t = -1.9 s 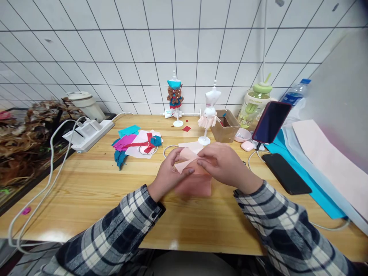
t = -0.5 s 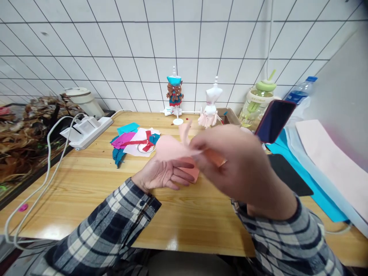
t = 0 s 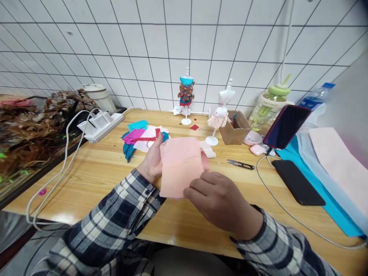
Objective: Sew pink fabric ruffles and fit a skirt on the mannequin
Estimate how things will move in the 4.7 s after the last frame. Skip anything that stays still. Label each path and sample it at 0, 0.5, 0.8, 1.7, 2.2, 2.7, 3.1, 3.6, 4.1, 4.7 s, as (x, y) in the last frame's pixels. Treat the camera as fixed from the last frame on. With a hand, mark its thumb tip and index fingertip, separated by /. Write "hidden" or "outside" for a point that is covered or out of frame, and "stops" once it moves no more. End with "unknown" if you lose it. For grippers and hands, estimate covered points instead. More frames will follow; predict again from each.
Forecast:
large pink fabric sheet: (181, 166) (188, 162) (188, 160) (189, 158) (189, 158) (188, 159) (191, 169) (198, 182) (189, 167) (190, 167)
left hand: (174, 133)/(190, 143) (177, 149)/(187, 146) (178, 149)/(187, 147) (174, 146)/(178, 135) (174, 143)/(178, 136) (171, 140)/(177, 136) (182, 147)/(187, 143) (197, 159)/(199, 154) (174, 142)/(176, 143) (176, 146)/(181, 141)
right hand: (191, 195)/(192, 199) (217, 166)/(210, 154) (202, 171)/(196, 164) (204, 169)/(204, 175) (204, 169)/(207, 177) (201, 173)/(205, 181) (220, 167)/(213, 168) (221, 155)/(208, 160) (200, 179)/(197, 178) (202, 182)/(205, 179)

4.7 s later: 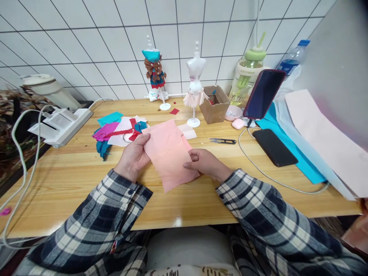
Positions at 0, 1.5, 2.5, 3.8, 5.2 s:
large pink fabric sheet: (170, 155) (169, 154) (171, 157) (181, 159) (181, 162)
black thread snips: (223, 141) (223, 141) (206, 136) (203, 153) (204, 154)
left hand: (152, 136)/(156, 129) (152, 136)/(158, 130) (163, 143)/(168, 137) (177, 153)/(178, 145) (180, 158)/(183, 150)
right hand: (184, 167)/(186, 163) (184, 169)/(186, 166) (207, 129)/(206, 140) (202, 144)/(209, 159) (205, 145)/(210, 159)

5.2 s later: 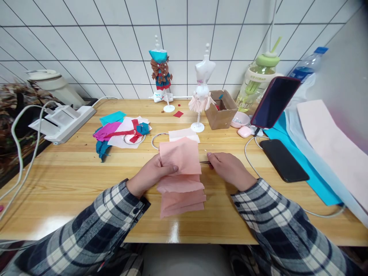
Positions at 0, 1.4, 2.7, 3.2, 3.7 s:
black thread snips: (207, 163) (202, 165) stops
left hand: (181, 167)/(185, 157) (186, 172)/(188, 156) (188, 170)/(188, 155) unknown
right hand: (208, 153)/(213, 168) (206, 159)/(208, 169) (203, 158)/(206, 170) stops

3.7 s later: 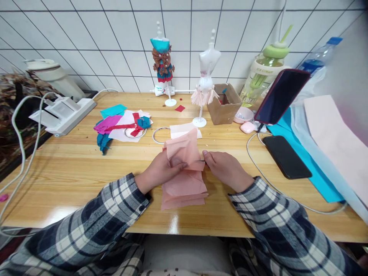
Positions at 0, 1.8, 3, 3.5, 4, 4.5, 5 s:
large pink fabric sheet: (185, 163) hidden (186, 160) (183, 158) (177, 150) (163, 134) (175, 150)
folded pink fabric piece: hidden hidden hidden hidden hidden (204, 133) (222, 134)
black thread snips: (202, 160) (201, 158) (211, 149) (208, 142) (214, 154) (225, 142) (209, 147)
right hand: (204, 152)/(207, 165) (204, 149)/(207, 162) (199, 152)/(199, 150) (197, 141)/(203, 147) (195, 153)/(197, 144) (217, 146)/(214, 143) (205, 147)/(203, 153)

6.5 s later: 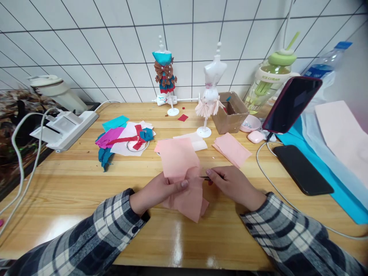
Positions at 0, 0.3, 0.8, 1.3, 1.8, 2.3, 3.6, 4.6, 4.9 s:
left hand: (190, 184)/(196, 177) (192, 185)/(193, 169) (192, 189)/(195, 172) (192, 189)/(194, 173) (192, 189)/(195, 174) (192, 191)/(195, 174) (187, 171)/(196, 171) (194, 186)/(194, 174) (193, 187)/(194, 175)
right hand: (206, 171)/(212, 185) (208, 170)/(211, 183) (207, 172)/(214, 187) (204, 174)/(205, 186) (203, 174)/(203, 185) (204, 175)/(201, 184) (206, 173)/(211, 186) stops

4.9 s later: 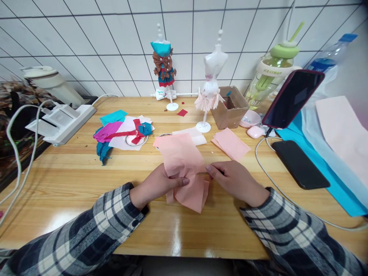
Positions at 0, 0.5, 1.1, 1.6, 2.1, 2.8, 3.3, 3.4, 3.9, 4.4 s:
left hand: (191, 180)/(193, 169) (192, 181)/(194, 172) (193, 181)/(193, 173) (192, 180)/(194, 171) (194, 181)/(194, 175) (195, 181)/(195, 169) (196, 182)/(196, 173) (196, 182)/(197, 172) (193, 181)/(196, 171) (193, 182)/(194, 179)
right hand: (205, 167)/(211, 181) (202, 170)/(204, 181) (200, 172)/(205, 181) (201, 171)/(203, 181) (198, 173)/(204, 183) (199, 172)/(202, 182) (196, 174)/(198, 182) (196, 174)/(198, 181) (197, 173)/(199, 181) (198, 173)/(201, 183)

